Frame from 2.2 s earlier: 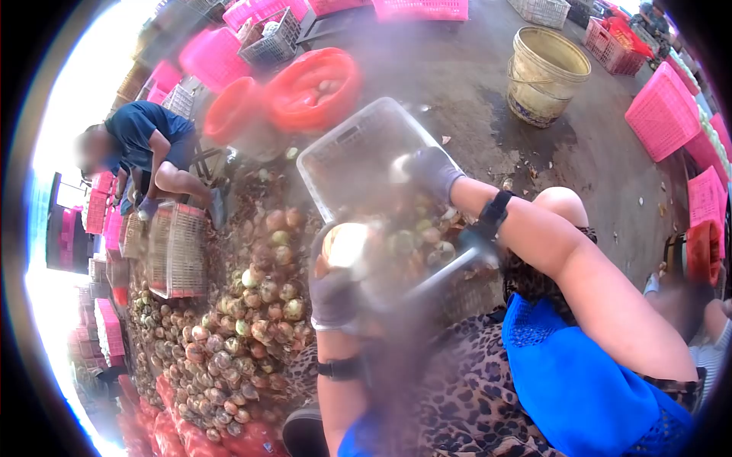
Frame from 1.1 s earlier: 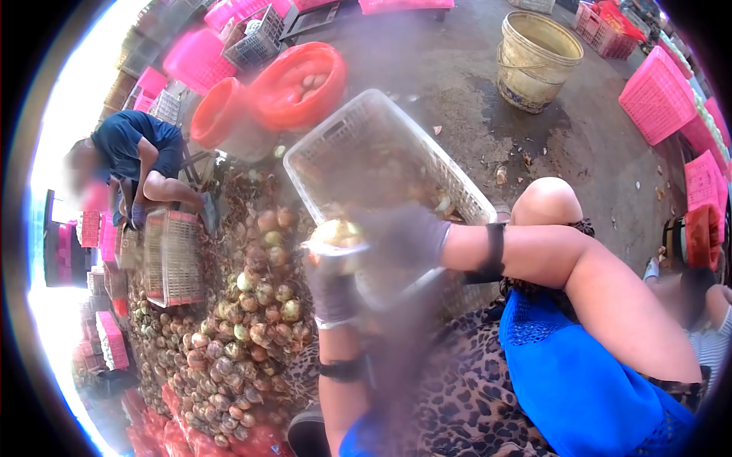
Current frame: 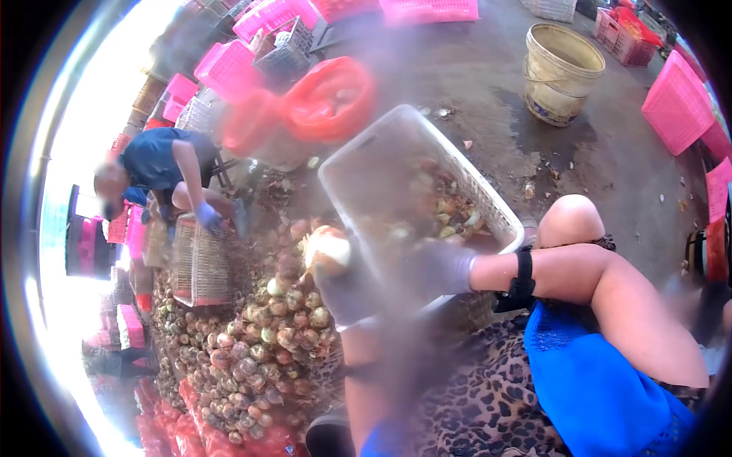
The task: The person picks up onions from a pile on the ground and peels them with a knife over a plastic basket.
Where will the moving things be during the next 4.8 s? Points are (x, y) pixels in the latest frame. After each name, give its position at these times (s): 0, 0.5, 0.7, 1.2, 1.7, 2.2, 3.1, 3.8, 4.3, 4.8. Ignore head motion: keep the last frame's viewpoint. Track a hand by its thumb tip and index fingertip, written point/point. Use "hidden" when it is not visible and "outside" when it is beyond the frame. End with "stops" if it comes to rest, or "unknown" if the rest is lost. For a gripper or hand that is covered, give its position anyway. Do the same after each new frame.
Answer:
onion: (327, 249) (338, 247) (348, 245) (351, 256) (364, 246) (354, 256) (369, 256) (388, 259) (360, 255) (368, 259)
small paring knife: hidden (372, 248) (381, 212) (381, 218) hidden hidden hidden hidden hidden hidden
left hand: (315, 267)/(327, 229) (327, 262)/(339, 232) (345, 255)/(348, 230) (338, 267)/(348, 236) (373, 254)/(369, 224) (326, 265)/(355, 234) (366, 270)/(360, 233) (361, 260)/(370, 235) (323, 263)/(362, 229) (340, 262)/(367, 231)
right hand: (410, 280)/(407, 274) (396, 264)/(392, 253) (378, 223)/(381, 238) (373, 228)/(369, 209) (375, 221)/(384, 223) (388, 238)/(384, 209) (390, 248)/(367, 228) (384, 241)/(385, 235) (391, 225)/(388, 207) (386, 215)/(377, 203)

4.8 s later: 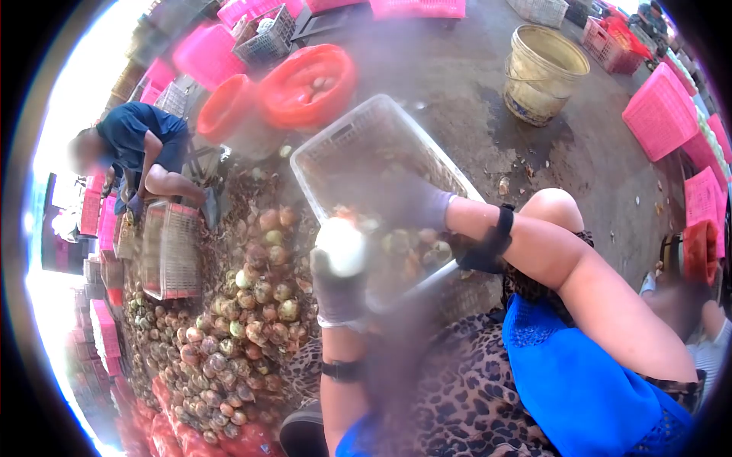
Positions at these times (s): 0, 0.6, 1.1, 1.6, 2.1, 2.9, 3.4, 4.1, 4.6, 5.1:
onion: (341, 246) (346, 247) (356, 247) (335, 244) (344, 240) (350, 242) (354, 244) (351, 234) (344, 238) (334, 239)
small paring knife: hidden hidden hidden hidden hidden hidden (383, 164) (354, 211) (337, 209) (354, 224)
left hand: (311, 248)/(340, 217) (350, 255)/(333, 227) (368, 261)/(340, 226) (324, 254)/(333, 223) (337, 264)/(329, 214) (376, 262)/(328, 213) (369, 264)/(327, 210) (322, 240)/(352, 217) (362, 249)/(312, 212) (302, 234)/(327, 223)
right hand: (360, 201)/(351, 189) (368, 214)/(352, 190) (368, 213)/(354, 199) (352, 233)/(335, 213) (372, 216)/(354, 189) (382, 243)/(356, 208) (379, 194)/(369, 168) (370, 222)/(354, 209) (377, 246)/(354, 218) (409, 234)/(398, 213)

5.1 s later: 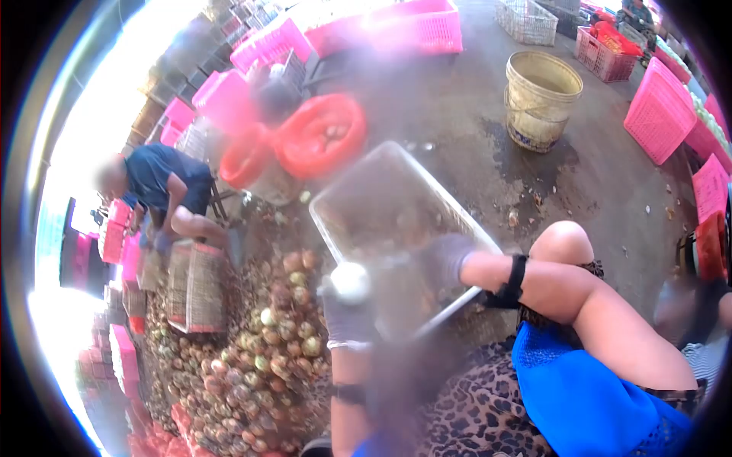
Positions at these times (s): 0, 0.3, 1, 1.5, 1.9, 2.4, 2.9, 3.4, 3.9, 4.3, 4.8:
onion: (350, 282) (292, 158) hidden hidden hidden hidden hidden hidden hidden hidden hidden
onion: hidden hidden hidden hidden (317, 293) (342, 282) (332, 277) (340, 286) (338, 290) (344, 299) (344, 299)
small paring knife: (367, 268) (375, 274) (392, 286) (384, 287) (337, 274) (347, 276) (358, 277) (368, 278) (368, 284) (368, 289) hidden
left hand: (322, 278)/(343, 267) (247, 205)/(272, 190) (312, 346)/(300, 341) (348, 349)/(337, 348) (284, 290)/(302, 276) (346, 294)/(347, 263) (344, 287)/(338, 264) (327, 291)/(337, 271) (343, 299)/(323, 273) (307, 301)/(344, 281) (312, 299)/(342, 282)
right hand: (414, 276)/(405, 257) (414, 273)/(399, 260) (402, 290)/(397, 280) (387, 291)/(383, 282) (343, 303)/(333, 268) (379, 279)/(377, 269) (389, 286)/(389, 284) (400, 274)/(397, 271) (384, 314)/(381, 314) (399, 289)/(402, 285) (397, 283)/(398, 279)

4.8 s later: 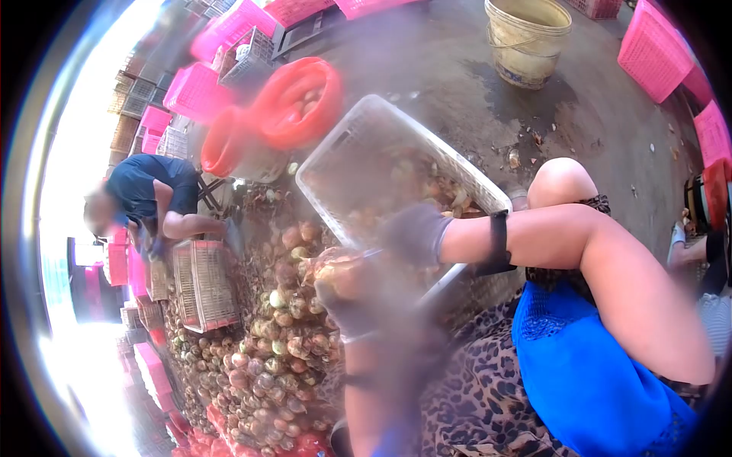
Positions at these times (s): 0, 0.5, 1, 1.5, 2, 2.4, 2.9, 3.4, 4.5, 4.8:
onion: (341, 273) (337, 272) (366, 245) (340, 259) (345, 241) (350, 259) (325, 262) (311, 250) (305, 258) (313, 261)
small paring knife: hidden hidden hidden hidden (351, 252) (370, 253) (360, 251) (349, 250) hidden hidden
left hand: (306, 280)/(337, 254) (300, 281)/(331, 250) (340, 262)/(364, 232) (309, 278)/(336, 233) (350, 256)/(341, 224) (353, 273)/(338, 237) (339, 286)/(307, 247) (318, 268)/(308, 237) (307, 294)/(303, 236) (330, 285)/(291, 244)
right hand: (396, 247)/(397, 242) (382, 262)/(378, 252) (371, 233)/(374, 233) (384, 244)/(367, 219) (379, 244)/(345, 206) (378, 241)/(358, 209) (399, 224)/(395, 208) (389, 265)/(366, 230) (352, 231)/(332, 199) (343, 249)/(318, 225)

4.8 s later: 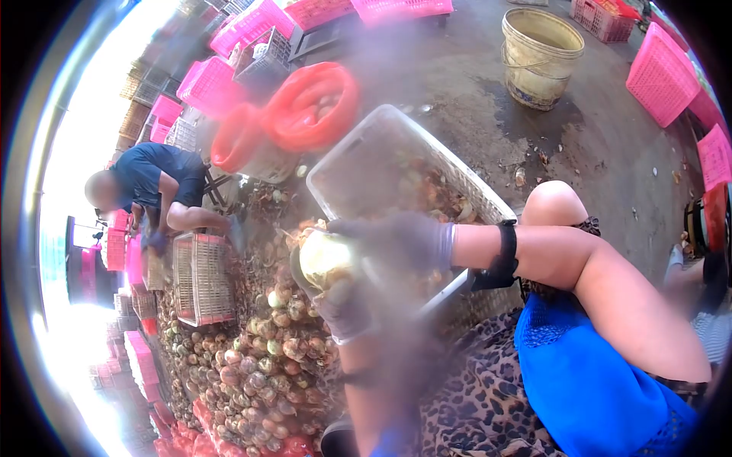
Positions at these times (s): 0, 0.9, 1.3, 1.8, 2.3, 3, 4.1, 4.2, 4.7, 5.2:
onion: (327, 258) (331, 255) (362, 244) (373, 256) (369, 247) (370, 253) (340, 252) (343, 253) (325, 250) (337, 246)
left hand: (344, 282)/(305, 241) (333, 276)/(331, 228) (368, 254)/(345, 229) (393, 272)/(352, 233) (362, 251)/(350, 230) (395, 271)/(333, 230) (347, 266)/(330, 228) (350, 267)/(332, 227) (303, 274)/(330, 228) (330, 270)/(346, 220)
right hand: (355, 250)/(332, 225) (366, 243)/(346, 210) (380, 256)/(371, 223) (386, 254)/(372, 230) (387, 230)/(380, 213) (392, 239)/(376, 225) (367, 251)/(345, 227) (366, 239)/(346, 219) (371, 245)/(353, 208) (357, 215)/(342, 195)

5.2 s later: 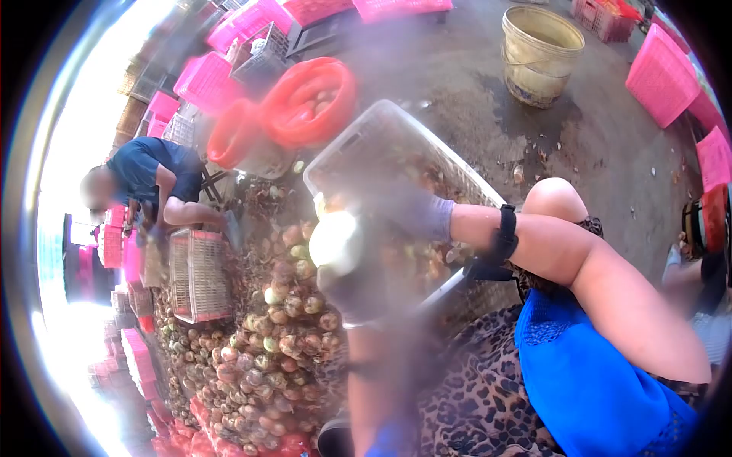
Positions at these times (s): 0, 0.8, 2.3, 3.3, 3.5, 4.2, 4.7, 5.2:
onion: (335, 241) (345, 249) (357, 256) (366, 241) (360, 243) (375, 248) (377, 246) (376, 271)
left hand: (328, 265)/(344, 214) (348, 280)/(334, 222) (377, 269)/(331, 235) (371, 256)/(357, 222) (376, 263)/(353, 226) (386, 255)/(370, 230) (391, 265)/(365, 229) (360, 286)/(374, 233)
right hand: (356, 209)/(341, 189) (386, 194)/(369, 177) (422, 249)/(427, 246) (409, 249)/(410, 249) (400, 266)/(404, 273) (386, 257)/(368, 228) (392, 243)/(370, 221) (397, 223)/(388, 223)

